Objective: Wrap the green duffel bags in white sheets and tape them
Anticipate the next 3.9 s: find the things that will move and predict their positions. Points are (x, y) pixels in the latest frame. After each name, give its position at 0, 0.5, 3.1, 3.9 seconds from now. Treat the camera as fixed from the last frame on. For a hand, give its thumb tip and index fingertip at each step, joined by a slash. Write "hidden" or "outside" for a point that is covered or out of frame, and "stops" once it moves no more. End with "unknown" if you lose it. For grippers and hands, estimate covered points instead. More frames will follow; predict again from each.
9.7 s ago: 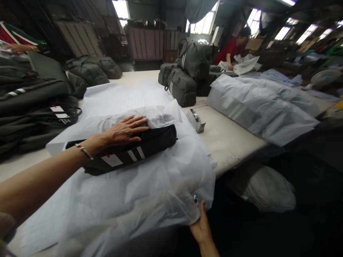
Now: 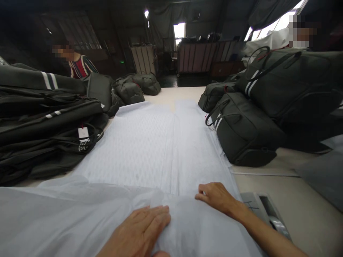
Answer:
white wrapping sheet: (129, 218) outside hidden outside
left hand: outside/(173, 218) (170, 248)/(174, 218) unknown
right hand: (199, 193)/(202, 196) outside (170, 188)/(164, 176) (135, 199)/(150, 181)

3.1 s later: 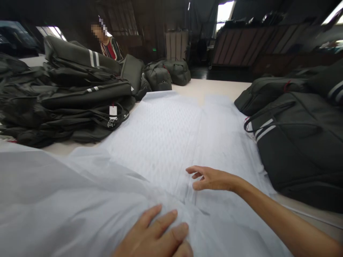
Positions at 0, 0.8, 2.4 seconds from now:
white wrapping sheet: hidden (15, 231) (87, 215)
right hand: (193, 196)/(184, 176) (164, 214)/(177, 185) (116, 173)/(122, 179)

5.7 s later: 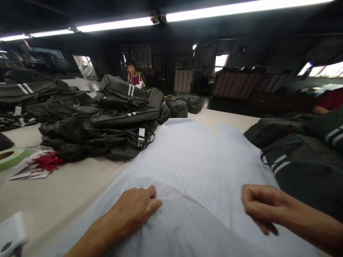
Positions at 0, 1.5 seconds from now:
white wrapping sheet: (166, 228) (204, 252)
left hand: (159, 200)/(154, 205) (179, 212)/(180, 190)

